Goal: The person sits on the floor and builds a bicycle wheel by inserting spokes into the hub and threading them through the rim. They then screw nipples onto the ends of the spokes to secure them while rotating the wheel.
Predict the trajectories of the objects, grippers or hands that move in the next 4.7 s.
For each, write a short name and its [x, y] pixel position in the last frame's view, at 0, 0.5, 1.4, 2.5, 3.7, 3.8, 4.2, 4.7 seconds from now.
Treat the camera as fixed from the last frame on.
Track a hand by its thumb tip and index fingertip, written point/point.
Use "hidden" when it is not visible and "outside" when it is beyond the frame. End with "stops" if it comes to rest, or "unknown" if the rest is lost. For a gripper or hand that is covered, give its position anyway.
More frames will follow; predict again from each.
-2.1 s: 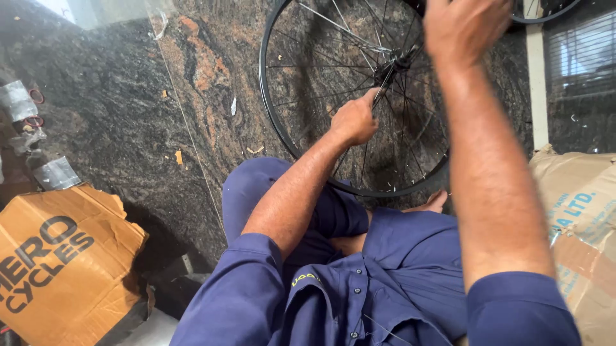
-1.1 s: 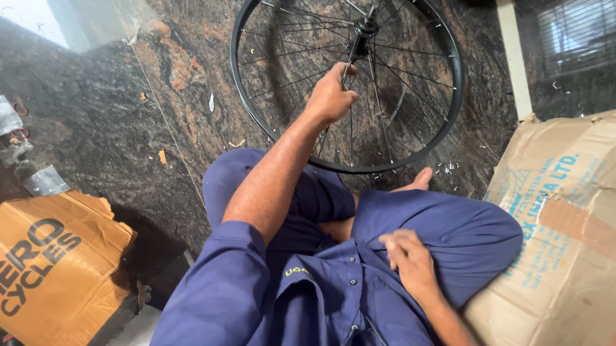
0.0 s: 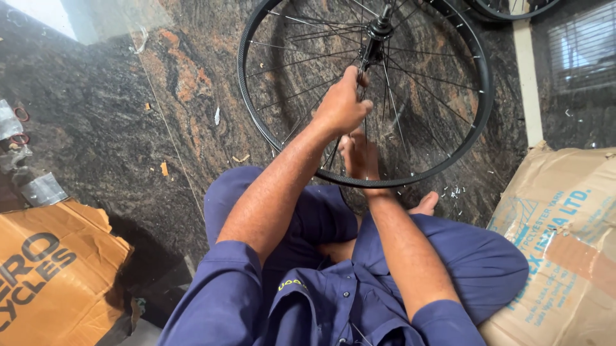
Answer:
black spoked bicycle wheel: [368, 62] [366, 61] [365, 61] [360, 62] [358, 72] [354, 70] [348, 72] [349, 75]
left hand: [368, 102]/[362, 84] [369, 101]/[360, 82] [367, 102]/[360, 83] [361, 108]/[366, 67] [360, 120]/[353, 104] [357, 116]/[350, 103] [340, 117]/[342, 116] [340, 98]/[338, 96]
right hand: [350, 136]/[345, 137] [344, 118]/[344, 124] [344, 117]/[343, 131] [358, 218]/[351, 202] unknown

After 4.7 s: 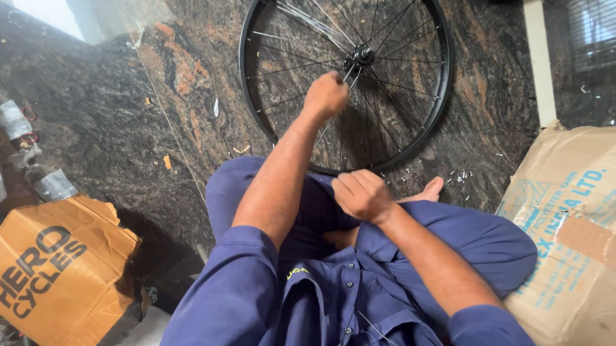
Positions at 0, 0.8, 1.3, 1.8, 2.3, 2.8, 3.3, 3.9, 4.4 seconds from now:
black spoked bicycle wheel: [352, 61] [348, 64] [347, 61] [347, 61] [350, 62] [350, 56] [341, 68] [342, 96] [341, 118]
left hand: [344, 84]/[341, 83] [364, 88]/[352, 87] [354, 87]/[340, 68] [341, 88]/[336, 76] [348, 85]/[344, 82] [336, 94]/[332, 76] [318, 82]/[318, 63] [353, 115]/[351, 125] [352, 129]/[339, 124]
right hand: [339, 183]/[339, 181] [386, 65]/[386, 63] [391, 81]/[397, 67] [365, 101]/[360, 104] [346, 102]/[347, 104] [379, 122]/[389, 127] [354, 146]/[357, 152] [343, 180]/[342, 176] [388, 159]/[401, 156]

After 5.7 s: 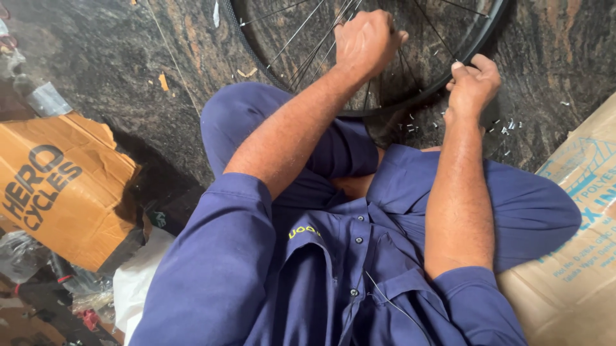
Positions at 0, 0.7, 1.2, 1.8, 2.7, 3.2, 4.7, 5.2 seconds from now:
black spoked bicycle wheel: [371, 8] [361, 5] [358, 7] outside outside [349, 6] stops
left hand: [405, 35]/[387, 31] [401, 23]/[380, 31] [399, 22]/[379, 33] [400, 25]/[381, 31] [389, 26]/[370, 26] [394, 22]/[372, 11] [385, 19]/[362, 3] [381, 43]/[368, 20]
right hand: [456, 65]/[470, 55] [467, 53]/[479, 44] [467, 51]/[479, 42] [467, 52]/[478, 42] [467, 44]/[477, 36] [457, 50]/[470, 39] [453, 49]/[460, 40] [459, 42]/[465, 34]

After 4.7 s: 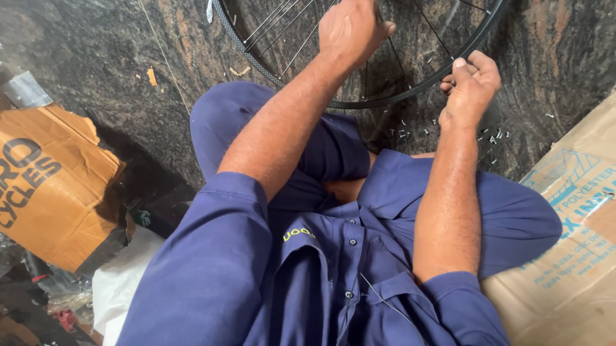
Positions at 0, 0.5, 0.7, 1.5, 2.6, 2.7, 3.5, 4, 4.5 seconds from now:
black spoked bicycle wheel: [356, 5] [360, 8] [354, 8] outside outside outside outside outside outside
left hand: [393, 26]/[371, 9] [388, 50]/[375, 26] [395, 71]/[382, 45] [413, 67]/[399, 55] [411, 65]/[395, 52] [411, 64]/[396, 53] [414, 70]/[399, 46] [409, 57]/[420, 41] [408, 69]/[415, 65]
right hand: [458, 61]/[466, 52] [465, 55]/[471, 47] [466, 48]/[475, 35] [434, 126]/[432, 121] [407, 89]/[423, 88] [408, 88]/[422, 88] [411, 86]/[416, 80] stops

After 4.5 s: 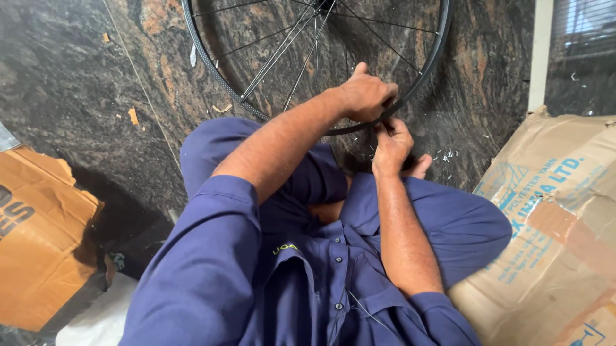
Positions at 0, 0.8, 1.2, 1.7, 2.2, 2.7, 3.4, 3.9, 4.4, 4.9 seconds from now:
black spoked bicycle wheel: [320, 13] [319, 17] [319, 21] [319, 23] [328, 32] [317, 41] [308, 45] [308, 45] [308, 40] [309, 36]
left hand: [378, 110]/[383, 106] [378, 111]/[387, 106] [379, 108]/[387, 105] [381, 106]/[386, 101] [364, 80]/[351, 65] [367, 87]/[359, 84] [383, 103]/[375, 98] [386, 100]/[375, 93] [388, 95]/[377, 90] [388, 97]/[375, 88]
right hand: [377, 121]/[382, 116] [377, 124]/[381, 117] [376, 125]/[381, 117] [389, 125]/[387, 114] [392, 109]/[416, 93] [401, 97]/[418, 76] [413, 122]/[415, 111] [384, 162]/[383, 157] [383, 152]/[386, 148] [394, 117]/[407, 112]

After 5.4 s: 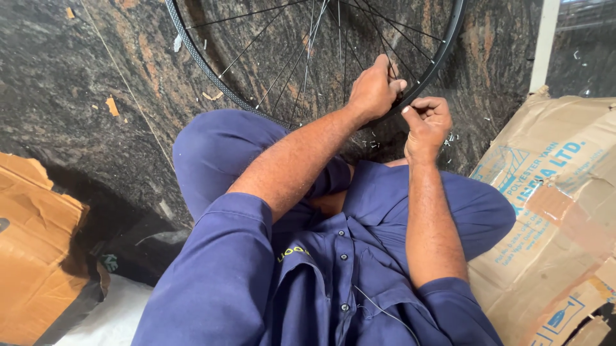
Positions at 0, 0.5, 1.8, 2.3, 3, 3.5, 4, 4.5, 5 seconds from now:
black spoked bicycle wheel: [318, 10] [318, 10] [316, 52] [313, 50] [310, 41] [310, 40] [316, 4] outside outside
left hand: [403, 82]/[391, 76] [403, 82]/[391, 77] [405, 81]/[395, 60] [404, 81]/[387, 60] [405, 80]/[390, 59] [405, 79]/[392, 59] [407, 77]/[392, 58] [413, 72]/[399, 53] [418, 73]/[401, 57]
right hand: [405, 109]/[420, 103] [405, 109]/[421, 104] [399, 105]/[410, 91] [383, 142]/[385, 131] [384, 128]/[384, 124] [381, 140]/[382, 139] [375, 135]/[378, 130] [424, 105]/[421, 102] [443, 88]/[402, 78]

